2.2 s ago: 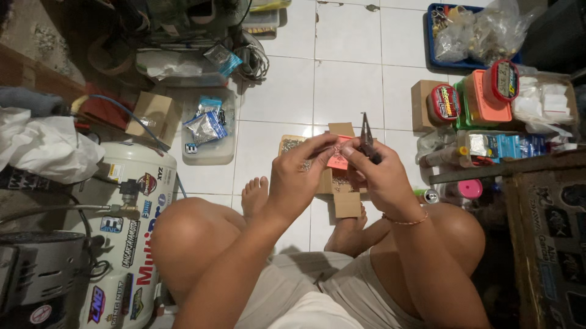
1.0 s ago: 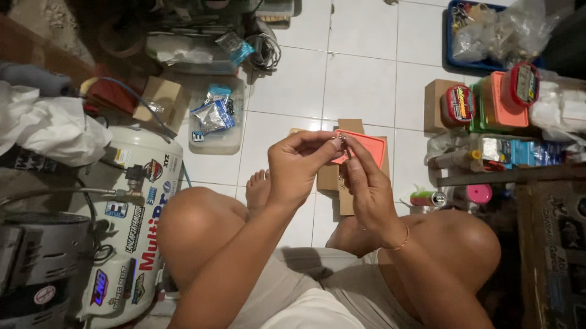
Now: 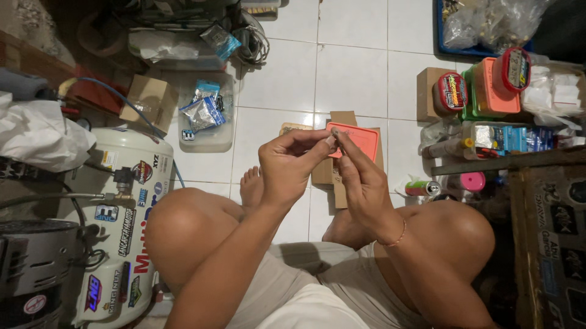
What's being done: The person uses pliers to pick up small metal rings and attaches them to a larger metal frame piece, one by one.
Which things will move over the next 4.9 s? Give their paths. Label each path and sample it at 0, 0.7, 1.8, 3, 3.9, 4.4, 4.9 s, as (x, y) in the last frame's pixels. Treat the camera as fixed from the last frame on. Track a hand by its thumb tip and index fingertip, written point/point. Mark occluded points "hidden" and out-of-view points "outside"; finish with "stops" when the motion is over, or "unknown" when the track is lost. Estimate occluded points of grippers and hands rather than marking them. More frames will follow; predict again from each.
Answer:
dark needle-nose pliers: (340, 150) (335, 147) (334, 149) (401, 110) (359, 152) (359, 152) (361, 140)
left hand: (336, 140)/(329, 130) (327, 141)/(324, 131) (325, 144)/(328, 138) (303, 129)/(304, 117) (306, 130)/(307, 125) stops
right hand: (345, 158)/(335, 129) (335, 154)/(332, 155) (336, 157)/(337, 155) (399, 115)/(388, 123) (358, 155)/(358, 152) (357, 155)/(358, 153) (354, 143)/(356, 144)

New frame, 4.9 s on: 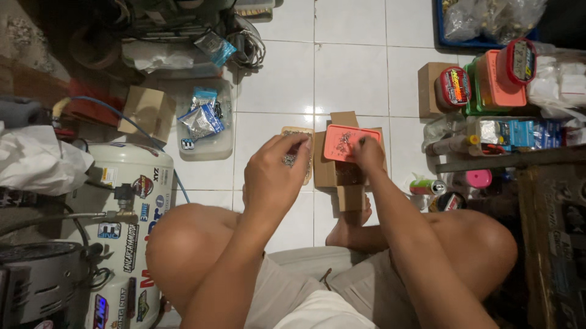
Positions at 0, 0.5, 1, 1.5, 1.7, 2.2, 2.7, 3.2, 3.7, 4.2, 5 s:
dark needle-nose pliers: (362, 142) (359, 138) (378, 154) (347, 183) (350, 181) (376, 144) (358, 144) (347, 147) (356, 138) (336, 149) (339, 167)
small metal ring piece: hidden (326, 134) (347, 153) (343, 156) (345, 154) (323, 136) (307, 135) (307, 130) (309, 134) (319, 141) (329, 155)
left hand: (306, 143)/(305, 138) (324, 144)/(321, 130) (340, 154)/(338, 144) (345, 159)/(342, 147) (347, 160)/(344, 149) (320, 139)/(318, 128) (303, 139)/(300, 127) (303, 137)/(301, 124) (306, 140)/(306, 130) (321, 155)/(317, 138) (327, 161)/(321, 149)
right hand: (355, 145)/(357, 146) (332, 142)/(334, 135) (354, 160)/(356, 153) (354, 170)/(325, 192) (358, 169)/(334, 195) (380, 133)/(364, 155) (347, 148)/(352, 145) (340, 150)/(344, 151) (342, 138)/(345, 137) (335, 155)/(335, 145) (347, 176)/(334, 151)

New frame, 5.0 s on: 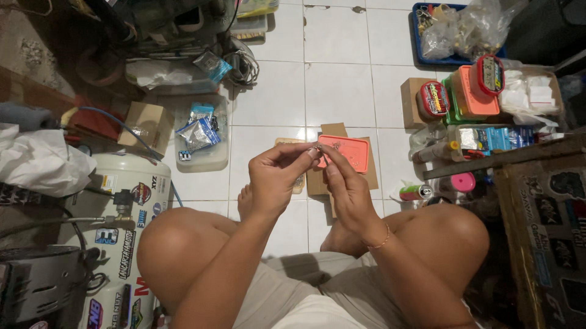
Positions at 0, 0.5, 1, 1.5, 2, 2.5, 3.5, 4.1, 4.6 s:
dark needle-nose pliers: (327, 161) (327, 161) (325, 162) (326, 166) (323, 163) (316, 166) (320, 166) (360, 140) (368, 137)
left hand: (315, 153)/(310, 143) (317, 152)/(312, 143) (317, 154)/(309, 144) (316, 149)/(310, 139) (316, 158)/(312, 147) (308, 161)/(311, 152) (311, 158)/(311, 154) (291, 159)/(300, 152) (297, 156)/(299, 148)
right hand: (334, 168)/(322, 146) (334, 166)/(320, 145) (329, 170)/(317, 145) (333, 165)/(320, 152) (328, 168)/(322, 172) (320, 171)/(317, 173) (324, 169)/(322, 174) (366, 143)/(354, 152) (370, 138)/(359, 148)

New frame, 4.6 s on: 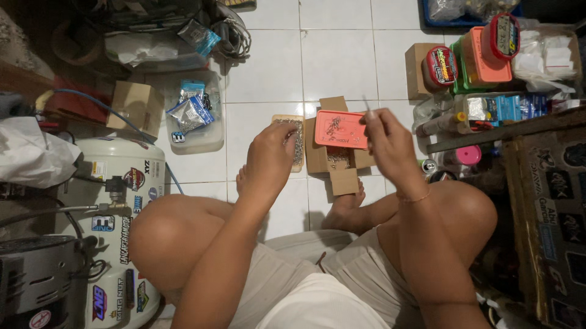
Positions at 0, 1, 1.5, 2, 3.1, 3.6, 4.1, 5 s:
dark needle-nose pliers: (369, 113) (359, 141) (352, 131) (319, 145) (326, 164) (328, 167) (330, 166) (346, 132)
small metal ring piece: hidden hidden hidden (303, 113) (321, 138) (323, 143) (324, 143) (279, 124)
left hand: (293, 137)/(295, 128) (300, 139)/(299, 134) (298, 139)/(299, 135) (299, 127)/(296, 104) (322, 137)/(320, 128) (318, 139)/(316, 127) (319, 140)/(317, 130) (274, 121)/(277, 111)
right hand: (371, 115)/(359, 125) (359, 145)/(364, 145) (349, 133)/(353, 137) (323, 128)/(309, 156) (332, 150)/(315, 170) (335, 151)/(318, 173) (336, 149)/(321, 176) (331, 134)/(339, 134)

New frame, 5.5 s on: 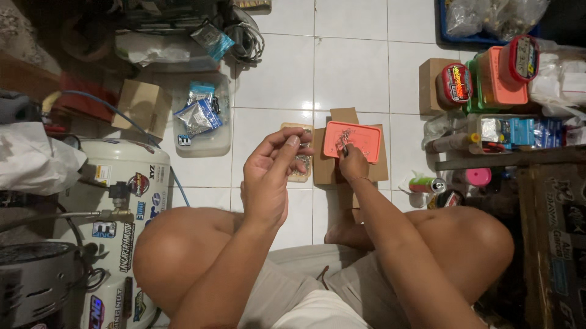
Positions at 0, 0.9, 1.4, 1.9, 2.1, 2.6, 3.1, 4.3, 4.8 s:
dark needle-nose pliers: (345, 151) (376, 179) (387, 167) (385, 187) (360, 179) (351, 185) (350, 192) (347, 186) (341, 175)
small metal ring piece: (301, 140) (344, 170) (357, 174) (347, 174) (344, 169) (342, 167) (338, 162) stops
left hand: (295, 140)/(300, 130) (341, 172)/(334, 158) (351, 178)/(346, 160) (347, 178)/(344, 166) (342, 175)/(336, 161) (343, 173)/(335, 161) (340, 167)/(333, 156) (337, 180)/(335, 171) (335, 177)/(333, 169)
right hand: (340, 153)/(343, 152) (352, 179)/(347, 164) (365, 171)/(362, 171) (359, 178)/(363, 158) (370, 188)/(356, 162) (357, 194)/(345, 168) (360, 181)/(344, 162) (355, 183)/(338, 190) (346, 176)/(333, 181)

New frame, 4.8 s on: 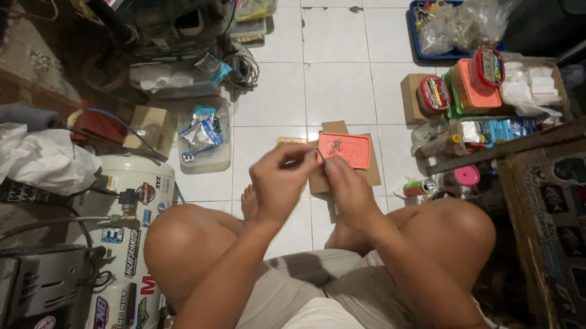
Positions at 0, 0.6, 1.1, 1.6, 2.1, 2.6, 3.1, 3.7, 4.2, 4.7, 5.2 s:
dark needle-nose pliers: (323, 161) (331, 174) (330, 170) (335, 167) (337, 166) (359, 154) (382, 138) hidden hidden (323, 136) (326, 179)
small metal ring piece: (317, 149) (317, 150) (315, 148) (319, 145) (320, 145) (309, 137) hidden hidden hidden hidden hidden
left hand: (314, 154)/(310, 147) (315, 152)/(309, 144) (312, 148)/(308, 140) (315, 149)/(310, 140) (316, 151)/(313, 141) (309, 142)/(305, 134) (306, 143)/(302, 133) (306, 145)/(304, 135) (306, 143)/(303, 134) (295, 138)/(293, 123) (319, 152)/(315, 141)
right hand: (326, 159)/(318, 169) (335, 161)/(324, 173) (336, 159)/(321, 173) (340, 157)/(325, 173) (343, 155)/(325, 170) (366, 140)/(346, 150) (392, 116)/(382, 115) (362, 172)/(367, 171) (359, 165)/(363, 167) (320, 125)/(314, 145) (329, 160)/(318, 181)

